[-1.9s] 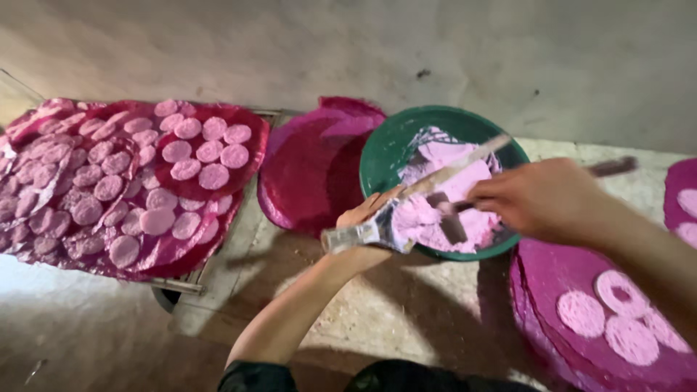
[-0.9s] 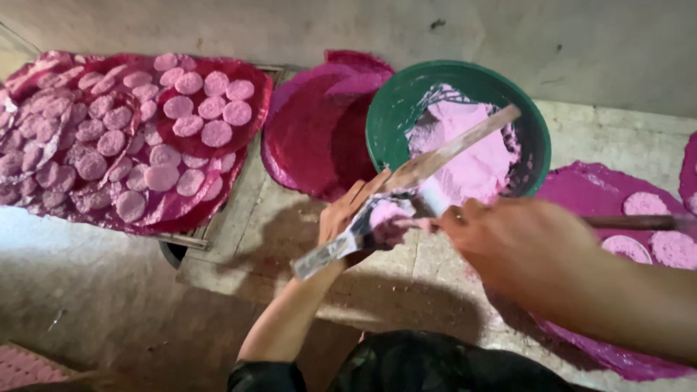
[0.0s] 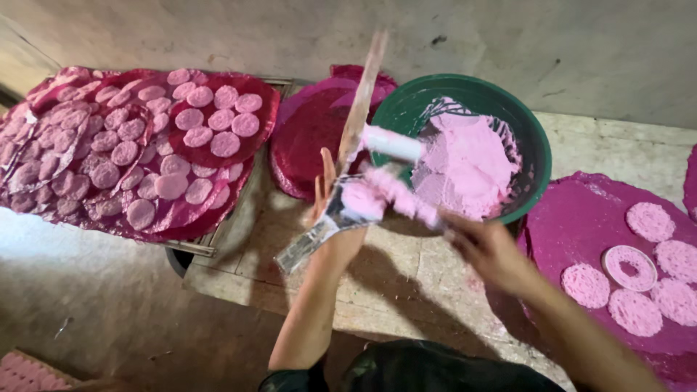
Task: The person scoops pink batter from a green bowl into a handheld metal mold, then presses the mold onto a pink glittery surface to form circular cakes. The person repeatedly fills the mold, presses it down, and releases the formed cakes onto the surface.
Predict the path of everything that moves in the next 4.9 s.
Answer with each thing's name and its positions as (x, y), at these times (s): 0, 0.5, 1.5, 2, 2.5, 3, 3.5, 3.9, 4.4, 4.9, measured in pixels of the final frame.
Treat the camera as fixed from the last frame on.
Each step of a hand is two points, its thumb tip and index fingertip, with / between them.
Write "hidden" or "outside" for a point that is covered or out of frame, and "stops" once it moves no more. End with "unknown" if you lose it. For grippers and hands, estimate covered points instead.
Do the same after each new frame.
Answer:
metal press mold with brass barrel: (348, 207) (328, 176) outside outside outside (695, 257) outside outside outside outside
wooden-handled press plunger with white piston: (359, 133) (346, 122) outside outside outside outside outside outside outside outside
wooden-handled spatula knife: (433, 218) (451, 214) (430, 185) stops
white plastic ring: (629, 268) (629, 268) (629, 268) (629, 268) (629, 268) (629, 268) (629, 268) (675, 289) outside outside
left hand: (379, 201)/(360, 168) (354, 177)/(346, 166) outside outside (650, 195)/(674, 184) (641, 176)/(685, 185) (640, 285)/(654, 257) (646, 315)/(660, 284) (683, 316)/(658, 259) (688, 314)/(655, 256)
right hand: (443, 240)/(433, 213) (474, 233)/(459, 220) outside outside outside outside outside outside outside outside

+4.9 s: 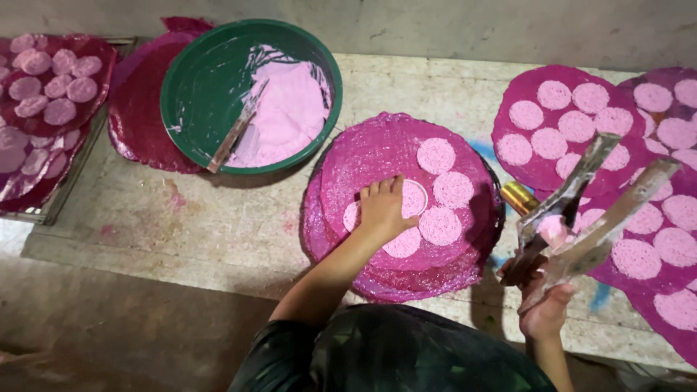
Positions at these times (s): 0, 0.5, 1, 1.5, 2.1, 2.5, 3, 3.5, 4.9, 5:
metal press mold with brass barrel: (548, 221) (545, 234) (516, 227) (501, 224) (509, 232) (480, 221) (336, 201) (327, 194) (333, 177) (325, 182)
wooden-handled press plunger with white piston: (594, 242) (588, 258) (552, 252) (535, 256) (545, 269) (520, 244) (363, 179) (342, 176) (348, 165) (345, 173)
white plastic ring: (407, 199) (245, 192) (245, 192) (245, 192) (304, 202) (323, 194) (343, 204) stops
round tray with glittery pink sheets: (403, 205) (402, 205) (397, 215) (390, 209) (376, 197) stops
left hand: (417, 222)/(396, 175) (338, 176)/(315, 156) (312, 232)/(306, 217) (313, 243)/(305, 217) (339, 242)/(317, 187) (337, 224)/(316, 175) (276, 130)/(297, 129) (269, 141)/(279, 139) (276, 118)/(287, 120) (268, 119)/(287, 115)
right hand: (576, 292)/(526, 254) (571, 306)/(528, 270) (533, 292)/(503, 259) (509, 295)/(486, 264) (518, 304)/(498, 267) (491, 287)/(469, 256) (392, 191)/(392, 235) (358, 180)/(381, 216) (372, 176)/(384, 194) (373, 189)/(381, 205)

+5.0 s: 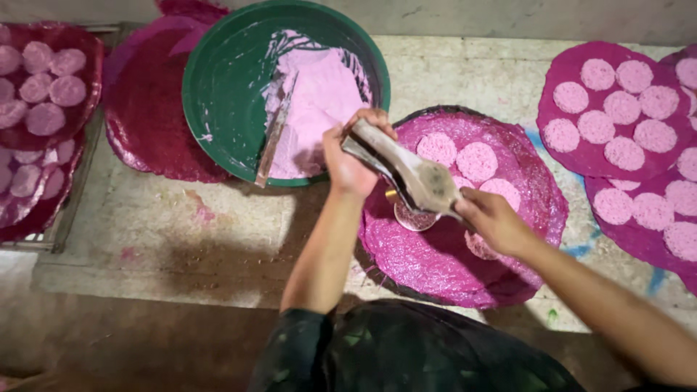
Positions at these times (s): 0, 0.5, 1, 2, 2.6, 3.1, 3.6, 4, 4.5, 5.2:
metal press mold with brass barrel: (405, 194) (548, 207) (571, 231) (561, 229) (453, 227) (400, 222) (405, 213) (423, 222) (320, 299) (125, 304)
wooden-handled press plunger with white piston: (428, 183) (585, 214) (611, 239) (602, 233) (474, 213) (410, 203) (414, 194) (433, 205) (385, 312) (268, 316)
white plastic ring: (416, 210) (415, 211) (433, 239) (403, 223) stops
left hand: (341, 126)/(365, 122) (425, 232)/(402, 188) (442, 266)/(423, 215) (373, 212)/(361, 182) (393, 196)/(401, 162) (329, 158)/(340, 174) (340, 153)/(347, 168) (358, 158)/(364, 176) (393, 350)/(424, 315) (152, 338)/(187, 313)
right hand: (457, 199)/(458, 212) (585, 269)/(540, 229) (609, 298)/(557, 256) (608, 288)/(545, 257) (508, 231)/(488, 258) (437, 207)/(447, 225) (441, 203)/(450, 212) (460, 204)/(472, 228) (436, 366)/(437, 256) (294, 318)/(306, 272)

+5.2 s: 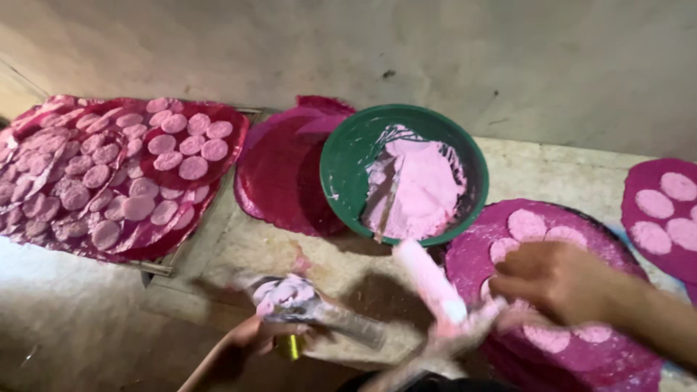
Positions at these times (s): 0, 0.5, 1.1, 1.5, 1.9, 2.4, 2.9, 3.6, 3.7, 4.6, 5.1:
metal press mold with brass barrel: (292, 307) (300, 219) (304, 144) (305, 145) (301, 147) (308, 146) (304, 146) (302, 147) (305, 147) (332, 212) (297, 213)
wooden-handled press plunger with white piston: (455, 324) (305, 168) (307, 103) (302, 106) (297, 108) (306, 106) (300, 106) (297, 107) (300, 107) (373, 159) (319, 161)
wooden-handled spatula knife: (389, 201) (377, 200) (405, 176) (395, 174) (387, 167) (394, 167) (397, 172) (377, 166) (375, 174) (445, 183) (428, 209)
left hand: (310, 342)/(336, 328) (318, 221)/(320, 219) (319, 148)/(318, 145) (321, 148)/(318, 144) (320, 148)/(320, 147) (324, 149)/(323, 152) (320, 147)/(320, 150) (319, 149)/(320, 150) (321, 150)/(322, 152) (346, 214)/(342, 174) (325, 211)/(319, 188)
right hand: (485, 326)/(491, 292) (364, 199)/(369, 191) (394, 172)/(394, 153) (394, 174)/(395, 157) (387, 169)/(387, 153) (387, 174)/(387, 153) (387, 176)/(385, 159) (373, 173)/(375, 175) (369, 178)/(372, 182) (431, 185)/(417, 174) (431, 222)/(406, 201)

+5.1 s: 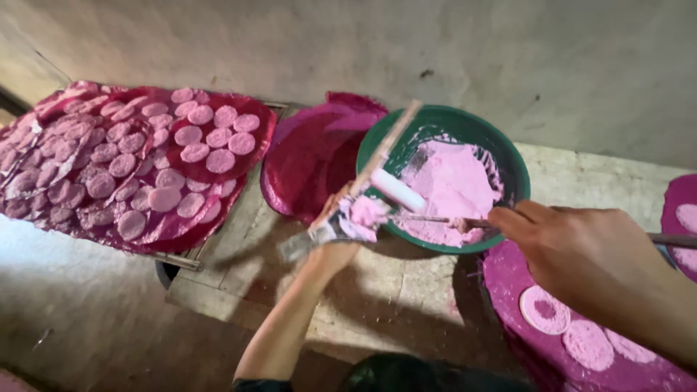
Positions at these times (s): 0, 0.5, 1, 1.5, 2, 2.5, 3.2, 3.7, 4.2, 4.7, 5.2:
metal press mold with brass barrel: (351, 223) (366, 234) (350, 217) (367, 210) (325, 214) (356, 202) (336, 187) (369, 203) (373, 210) (370, 215) (381, 240)
wooden-handled press plunger with white piston: (376, 169) (407, 181) (369, 155) (359, 134) (383, 177) (369, 131) (362, 121) (380, 138) (384, 147) (383, 151) (430, 186)
wooden-handled spatula knife: (506, 225) (502, 241) (441, 226) (422, 230) (474, 179) (428, 205) (466, 192) (426, 195) (431, 205) (440, 190) (440, 189)
left hand: (382, 221)/(374, 197) (379, 221)/(375, 181) (366, 207)/(357, 175) (370, 202)/(358, 177) (341, 248)/(349, 222) (378, 222)/(377, 202) (370, 198)/(364, 171) (393, 201)/(370, 163) (395, 213)/(357, 167) (394, 216)/(377, 185) (402, 266)/(409, 240)
right hand: (527, 243)/(493, 218) (506, 253)/(490, 237) (466, 240)/(448, 206) (428, 243)/(422, 214) (500, 204)/(486, 170) (441, 222)/(438, 199) (477, 218)/(472, 199) (441, 217)/(435, 187) (445, 217)/(438, 189) (452, 212)/(446, 188) (481, 191)/(479, 142)

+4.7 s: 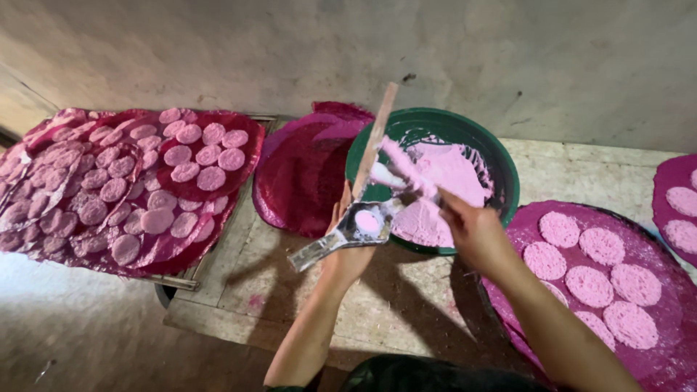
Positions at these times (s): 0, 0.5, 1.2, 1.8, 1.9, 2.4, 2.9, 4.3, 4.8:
metal press mold with brass barrel: (363, 225) (375, 251) (525, 382) (650, 323) (644, 311) (610, 291) (594, 286) outside outside
wooden-handled press plunger with white piston: (370, 161) (418, 195) outside outside (689, 286) (645, 279) (640, 282) outside outside
left hand: (387, 225)/(367, 195) (398, 275)/(404, 248) outside/(558, 383) (582, 238)/(626, 202) (574, 231)/(603, 220) (539, 226)/(559, 218) (537, 259)/(556, 262) (579, 337)/(561, 279) (582, 334)/(564, 273)
right hand: (444, 217)/(436, 193) (469, 197)/(463, 147) outside/(622, 390) outside/(674, 336) outside/(686, 343) (679, 296)/(664, 331) outside/(667, 330) outside outside

